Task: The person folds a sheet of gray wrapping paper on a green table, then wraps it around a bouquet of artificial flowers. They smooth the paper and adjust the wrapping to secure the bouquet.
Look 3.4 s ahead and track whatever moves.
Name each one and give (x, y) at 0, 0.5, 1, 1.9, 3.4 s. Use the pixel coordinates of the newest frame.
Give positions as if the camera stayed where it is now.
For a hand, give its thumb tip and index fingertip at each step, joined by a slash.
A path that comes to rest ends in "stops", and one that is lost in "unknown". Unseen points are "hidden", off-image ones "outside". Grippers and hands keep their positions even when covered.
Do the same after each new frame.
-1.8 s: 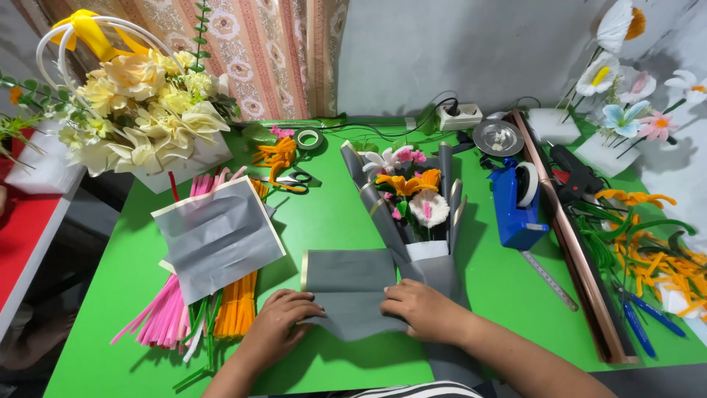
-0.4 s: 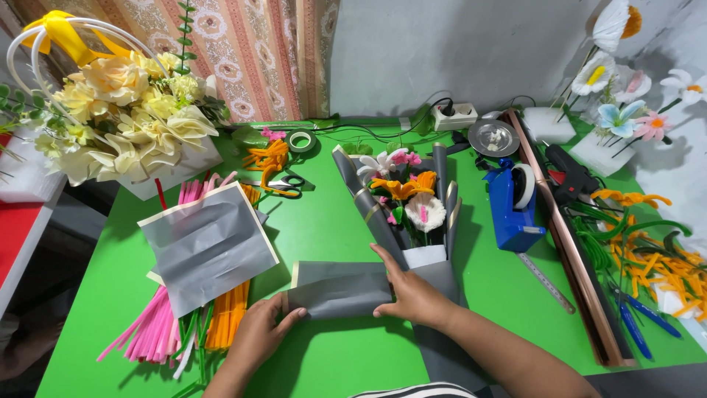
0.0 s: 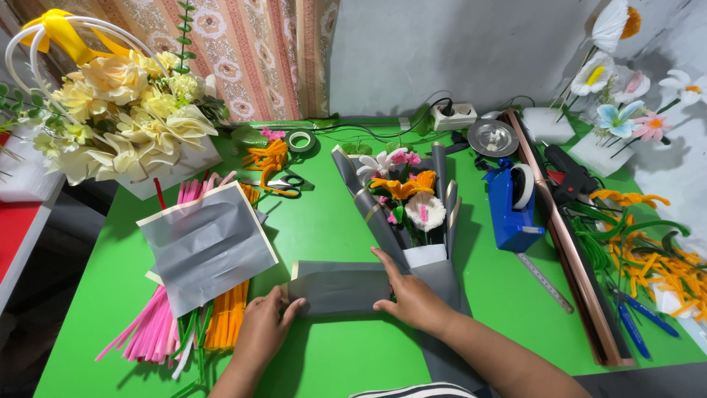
left hand: (303, 305)/(286, 308) (310, 295)/(289, 288) (310, 290)/(288, 281) (308, 289)/(293, 288) (305, 290)/(293, 285)
right hand: (375, 310)/(374, 248) (379, 315)/(361, 271) (382, 302)/(373, 280) stops

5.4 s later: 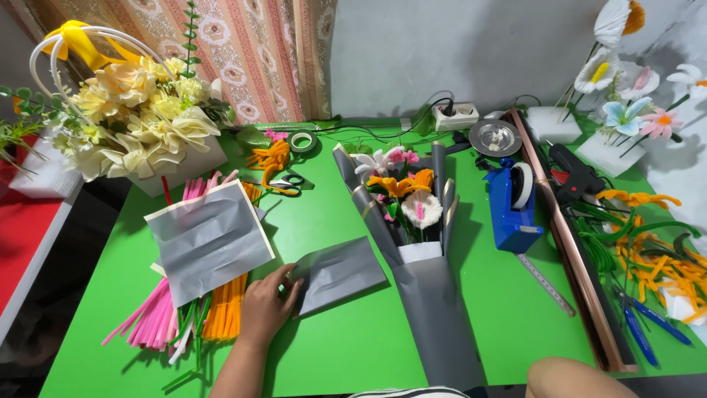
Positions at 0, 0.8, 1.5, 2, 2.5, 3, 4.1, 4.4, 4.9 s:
gray wrapping paper sheet with gold edge: (338, 275) (338, 298) (339, 292) (331, 282) stops
left hand: (301, 285)/(293, 268) (296, 300)/(305, 282) (317, 352)/(329, 302) (315, 325)/(307, 320) (301, 299)/(292, 294) (293, 286)/(285, 282) (305, 292)/(302, 276) stops

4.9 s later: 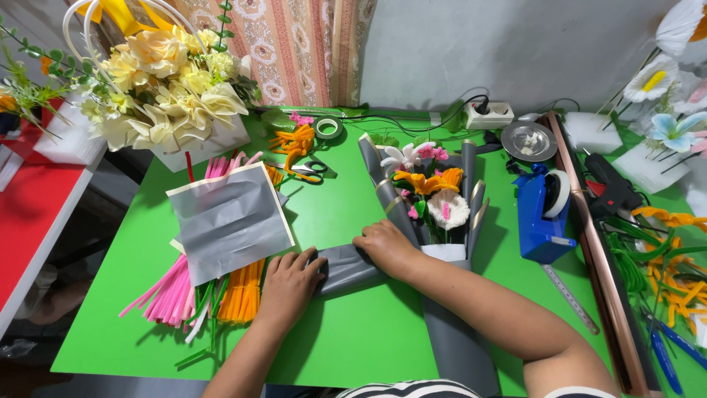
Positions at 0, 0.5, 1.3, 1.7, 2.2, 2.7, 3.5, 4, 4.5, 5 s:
gray wrapping paper sheet with gold edge: (345, 270) (346, 270) (346, 271) (345, 270) (345, 269) (344, 270) (346, 267) (347, 268) (346, 269) (347, 284)
left hand: (321, 275)/(323, 260) (331, 281)/(322, 261) (323, 297)/(320, 258) (317, 275)/(318, 265) (316, 287)/(320, 271) (315, 286)/(326, 255) (319, 280)/(329, 280) (311, 295)/(324, 288) (332, 299)/(331, 282) (340, 318)/(339, 300)
right hand: (369, 248)/(359, 246) (366, 252)/(360, 245) (376, 282)/(358, 244) (372, 270)/(362, 244) (371, 271)/(354, 238) (372, 268)/(359, 258) (378, 270)/(369, 269) (377, 283)/(372, 275) (372, 272)/(365, 268) (374, 297)/(362, 286)

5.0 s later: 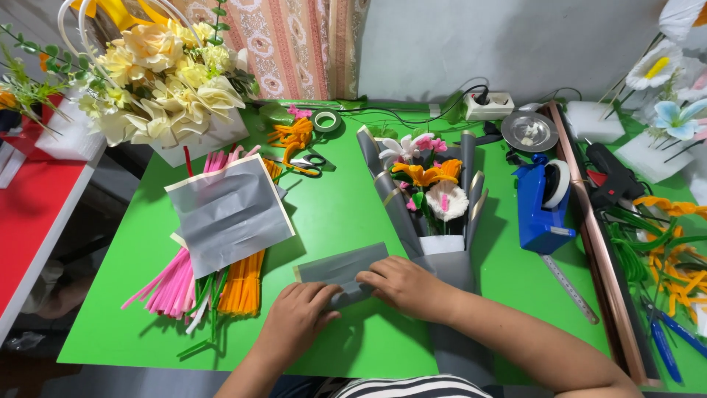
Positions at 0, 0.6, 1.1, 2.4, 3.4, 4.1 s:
gray wrapping paper sheet with gold edge: (345, 276) (343, 276) (358, 282) (352, 270) (362, 334) (368, 321)
left hand: (338, 310)/(337, 292) (341, 292)/(335, 269) (353, 339)/(348, 328) (340, 315)/(345, 309) (336, 302)/(343, 307) (334, 288)/(336, 275)
right hand: (372, 289)/(360, 279) (369, 290)/(359, 283) (380, 320)/(383, 323) (398, 314)/(385, 306) (385, 295)/(367, 291) (371, 269)/(363, 260)

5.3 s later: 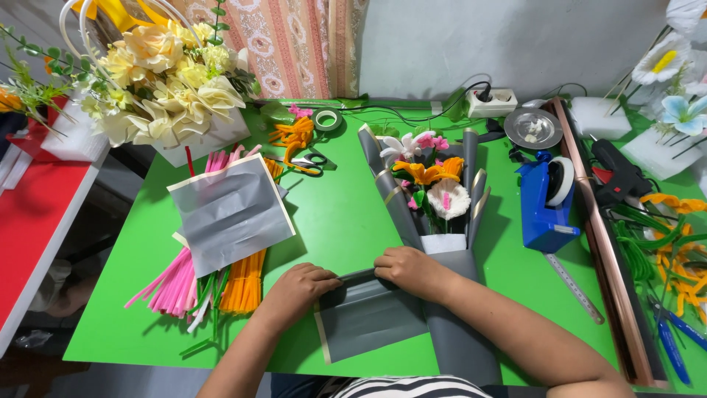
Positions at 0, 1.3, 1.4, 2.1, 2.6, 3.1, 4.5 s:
gray wrapping paper sheet with gold edge: (368, 314) (367, 308) (365, 308) (366, 305) (366, 304) (365, 302) (361, 294)
left hand: (325, 292)/(340, 282) (329, 296)/(339, 290) (327, 295)/(341, 287) (337, 298)/(338, 285) (337, 301)/(336, 283) (337, 301)/(335, 288) (325, 291)/(343, 276)
right hand: (386, 273)/(383, 275) (387, 276)/(379, 271) (387, 277)/(388, 277) (390, 276)/(384, 275) (390, 279)/(384, 274) (388, 288)/(386, 274) (394, 272)/(378, 269)

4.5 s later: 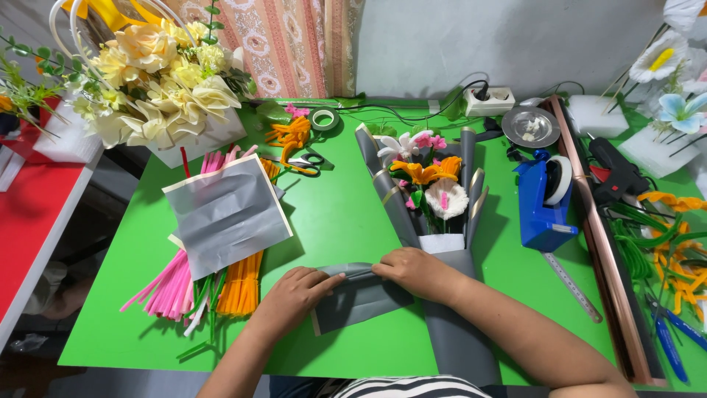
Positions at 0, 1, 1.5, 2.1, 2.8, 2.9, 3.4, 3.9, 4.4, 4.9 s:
gray wrapping paper sheet with gold edge: (359, 295) (362, 296) (360, 295) (360, 296) (357, 288) stops
left hand: (323, 293)/(341, 278) (331, 294)/(334, 282) (321, 296)/(339, 279) (321, 300)/(337, 289) (329, 303)/(336, 289) (321, 304)/(336, 289) (320, 298)/(340, 286) (335, 307)/(337, 291) (319, 301)/(336, 292) (331, 303)/(342, 285)

